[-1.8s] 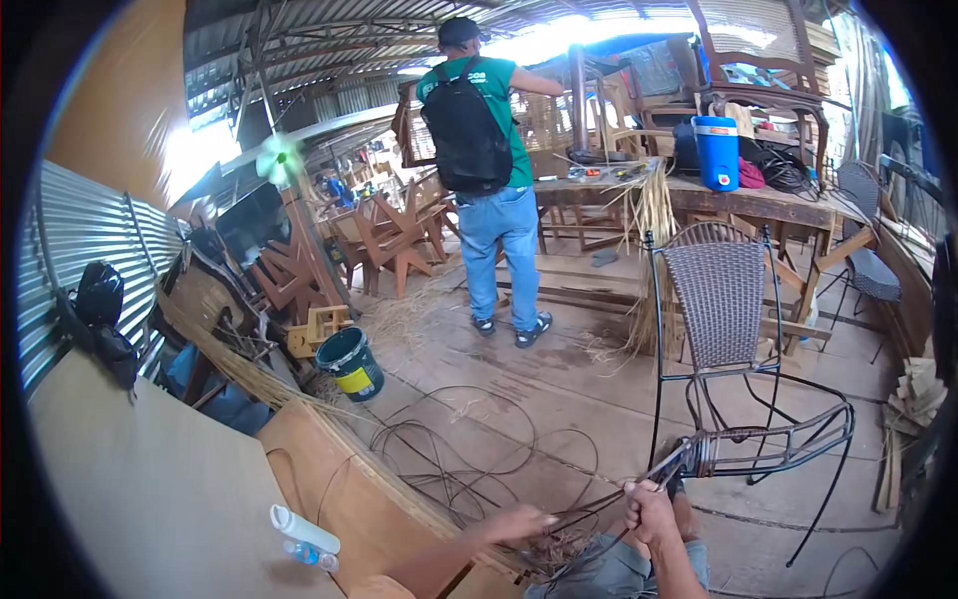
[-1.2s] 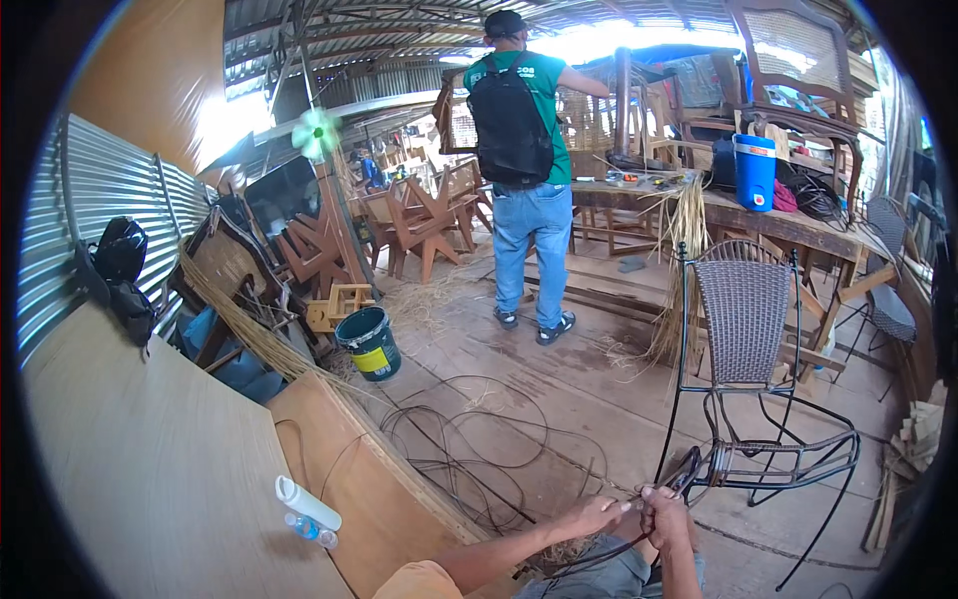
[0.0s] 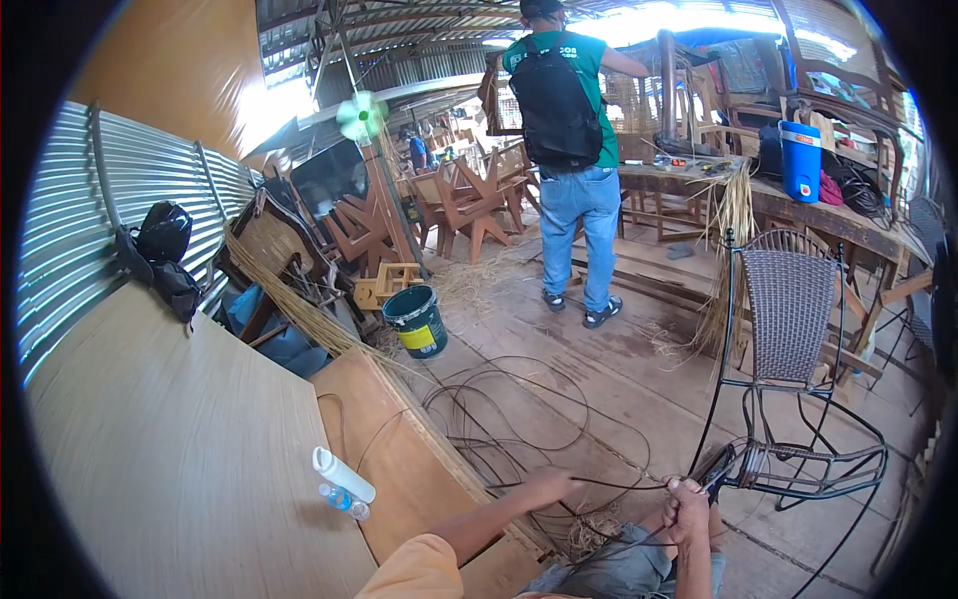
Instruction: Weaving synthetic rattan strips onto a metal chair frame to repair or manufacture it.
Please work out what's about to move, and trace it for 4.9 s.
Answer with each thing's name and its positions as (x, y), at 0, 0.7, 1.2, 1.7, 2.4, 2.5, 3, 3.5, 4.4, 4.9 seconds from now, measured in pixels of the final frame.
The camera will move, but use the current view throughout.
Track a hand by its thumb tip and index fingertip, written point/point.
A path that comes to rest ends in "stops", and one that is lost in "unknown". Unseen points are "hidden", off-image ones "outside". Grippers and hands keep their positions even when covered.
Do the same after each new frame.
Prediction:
long brown synthetic rattan strip: (621, 485) (642, 494) (619, 475) (496, 509) (717, 506) (711, 499) (732, 489) (743, 478) (736, 488) (732, 486)
left hand: (577, 486)/(568, 481) (626, 504)/(621, 507) (569, 467)/(557, 471) (373, 350)/(369, 360) (754, 444)/(761, 429) (744, 429)/(751, 423) (743, 432)/(748, 428) (746, 451)/(756, 438) (761, 428)/(754, 428) (759, 438)/(750, 438)
right hand: (673, 481)/(669, 485) (672, 485)/(666, 488) (675, 483)/(667, 488) (719, 484)/(689, 493) (716, 526)/(716, 517) (717, 520)/(702, 516) (718, 524)/(706, 524) (766, 460)/(756, 463) (733, 510)/(711, 520) (725, 497)/(706, 510)

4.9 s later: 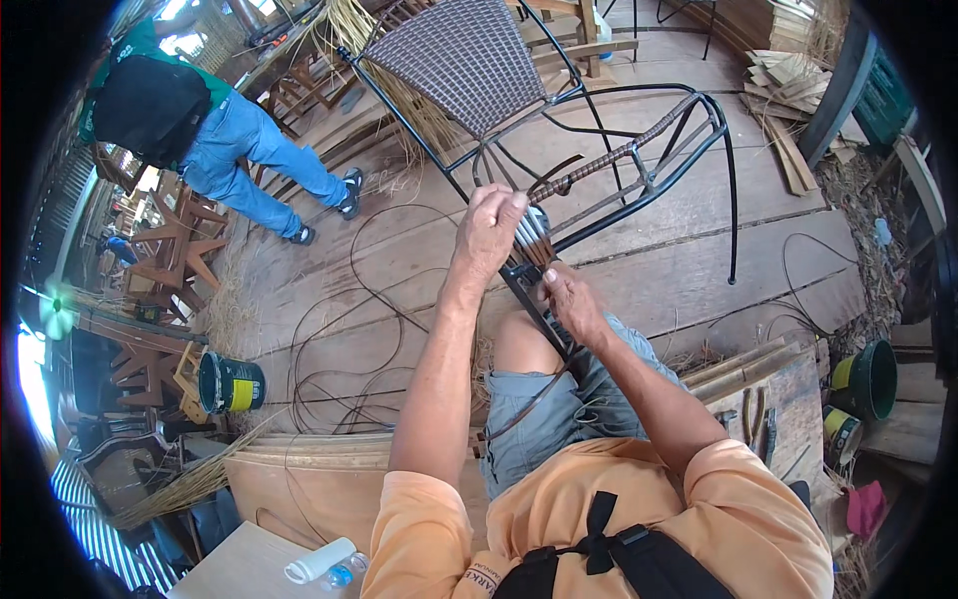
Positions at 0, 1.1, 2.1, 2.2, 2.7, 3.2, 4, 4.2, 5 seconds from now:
long brown synthetic rattan strip: (545, 258) (543, 247) (539, 254) (542, 248) (508, 225) (496, 183) (514, 148) (510, 130) (530, 116)
left hand: (518, 197)/(512, 202) (523, 186)/(511, 181) (500, 201)/(501, 202) (503, 197)/(504, 204) (481, 194)/(477, 190) (494, 179)/(486, 182) (523, 154)/(515, 148) (519, 149)/(510, 141) (485, 187)/(495, 206)
right hand: (551, 270)/(547, 293) (555, 263)/(551, 288) (547, 257)/(541, 276) (545, 257)/(546, 271) (506, 208)/(506, 216) (492, 171)/(488, 185) (584, 242)/(584, 245) (534, 187)/(530, 165) (528, 136)/(517, 150)

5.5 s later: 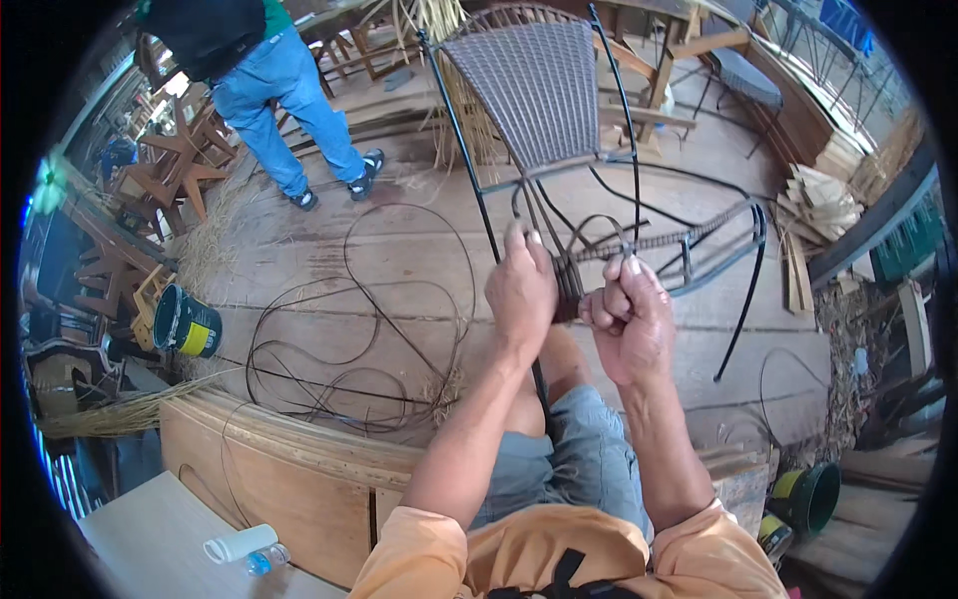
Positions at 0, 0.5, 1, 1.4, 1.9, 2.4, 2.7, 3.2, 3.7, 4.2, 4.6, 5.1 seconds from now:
long brown synthetic rattan strip: (617, 240) (631, 336) (653, 386) (578, 322) (580, 332) (585, 344) (576, 337) (567, 325) (570, 329) (562, 310) stops
left hand: (535, 237)/(520, 224) (584, 266)/(538, 237) (578, 256)/(539, 228) (584, 263)/(544, 234) (503, 296)/(537, 304) (541, 297)/(551, 282) (538, 291)/(556, 276) (534, 305)/(556, 318) (560, 432)/(564, 419) (536, 264)/(538, 233) (537, 274)/(516, 235) (573, 322)/(547, 246)
right hand: (633, 261)/(612, 274) (646, 368)/(629, 384) (771, 439)/(774, 431) (576, 332)/(570, 336) (584, 342)/(573, 340) (597, 353)/(575, 364) (581, 348)/(567, 352) (568, 326)/(557, 342) (577, 344)/(563, 341) (572, 325)/(567, 318) (573, 325)/(561, 343) (568, 320)/(558, 337)

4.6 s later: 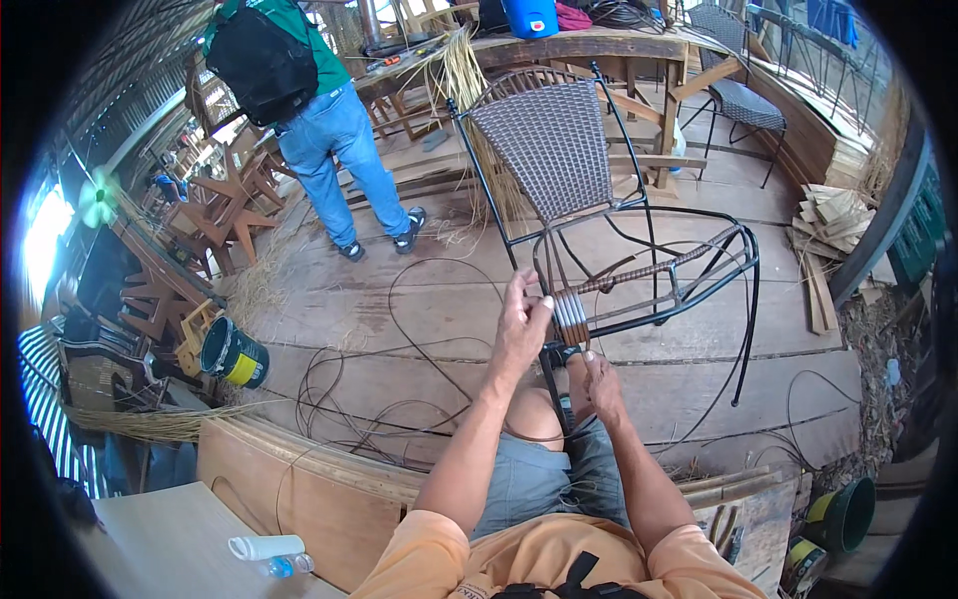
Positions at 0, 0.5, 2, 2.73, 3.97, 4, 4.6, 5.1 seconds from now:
long brown synthetic rattan strip: (584, 344) (587, 344) (594, 346) (581, 325) (617, 296) (634, 290) (617, 351) (669, 379)
left hand: (548, 302)/(532, 272) (583, 343)/(556, 278) (590, 347)/(572, 283) (581, 340)/(568, 284) (590, 338)/(588, 302) (591, 341)/(589, 301) (592, 346)/(571, 279) (591, 339)/(573, 281)
right hand: (590, 352)/(580, 370) (585, 348)/(578, 366) (586, 345)/(579, 356) (570, 316)/(566, 307) (609, 309)/(603, 309) (619, 314)/(604, 318) (598, 368)/(594, 379) (770, 381)/(761, 383)

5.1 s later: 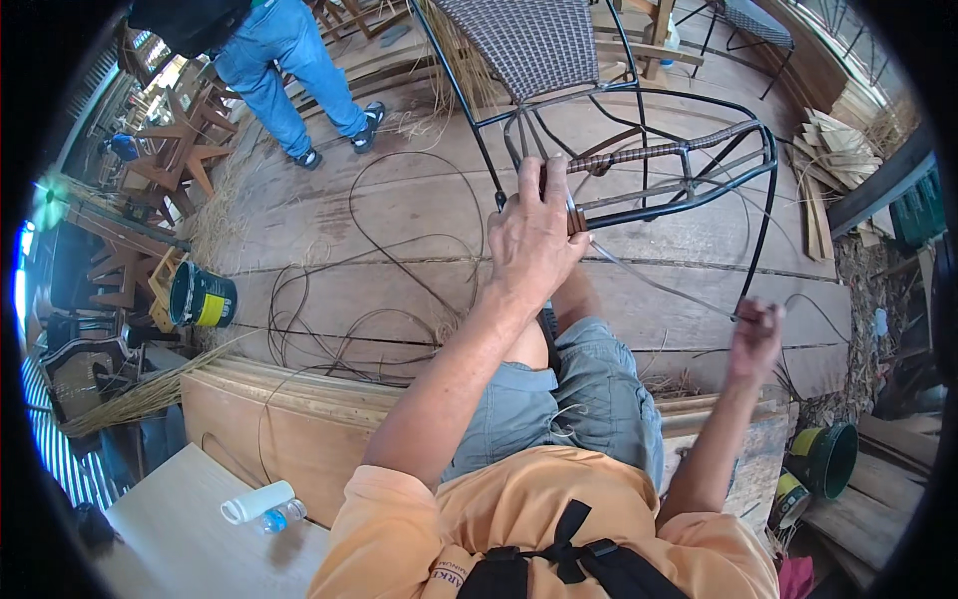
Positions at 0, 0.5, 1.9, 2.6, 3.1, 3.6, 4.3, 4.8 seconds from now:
long brown synthetic rattan strip: (666, 288) (601, 260) (616, 201) (627, 238) (640, 230) (642, 225) (612, 246) (622, 246)
left hand: (579, 236)/(556, 164) (578, 242)/(557, 171) (568, 241)/(568, 195) (578, 247)/(581, 198) (578, 241)/(580, 201) (581, 238)/(550, 162) (567, 244)/(571, 225) (583, 211)/(562, 226)
right hand: (779, 307)/(769, 308) (596, 274)/(584, 272) (598, 204)/(582, 205) (596, 212)/(602, 202) (618, 214)/(635, 188) (661, 235)/(647, 229) (628, 271)/(604, 277) (633, 299)/(618, 311)

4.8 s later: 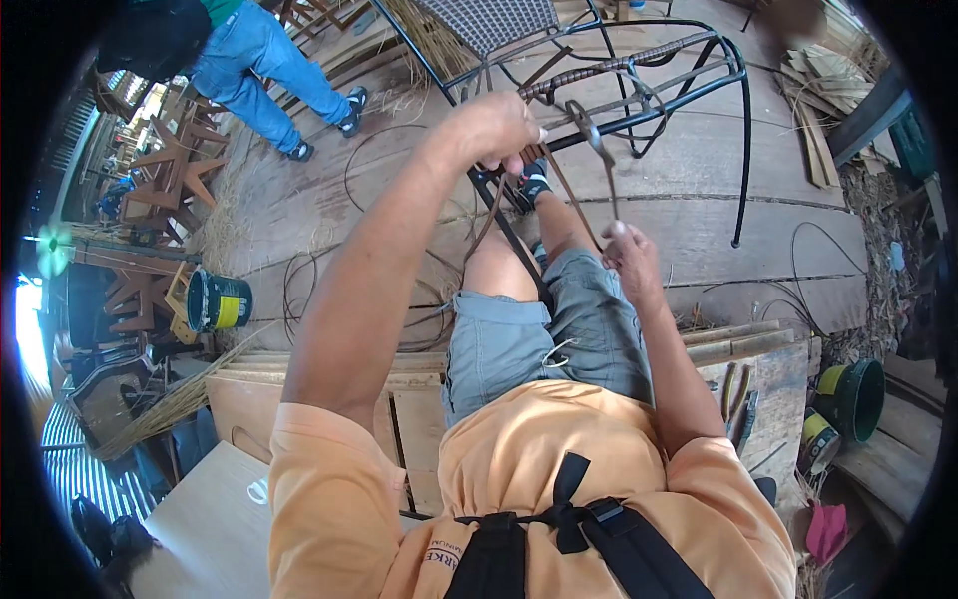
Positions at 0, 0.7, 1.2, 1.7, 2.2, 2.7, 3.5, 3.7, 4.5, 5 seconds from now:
long brown synthetic rattan strip: (599, 172) (574, 173) (575, 163) (577, 122) (580, 123) (628, 97) (613, 98) (602, 102) (582, 117) (575, 121)
left hand: (538, 135)/(522, 154) (546, 135)/(532, 146) (545, 130)/(533, 141) (545, 123)/(545, 145) (551, 123)/(560, 132) (602, 72)/(586, 88) (547, 124)/(535, 130) (546, 129)/(543, 131) (553, 117)/(537, 134) (551, 119)/(535, 140)
right hand: (617, 224)/(606, 239) (566, 186)/(563, 193) (562, 159)/(544, 164) (552, 101)/(520, 110) (552, 119)/(526, 129) (559, 132)/(554, 112) (619, 96)/(617, 96) (595, 112)/(598, 106) (548, 148)/(543, 147) (547, 143)/(539, 162)

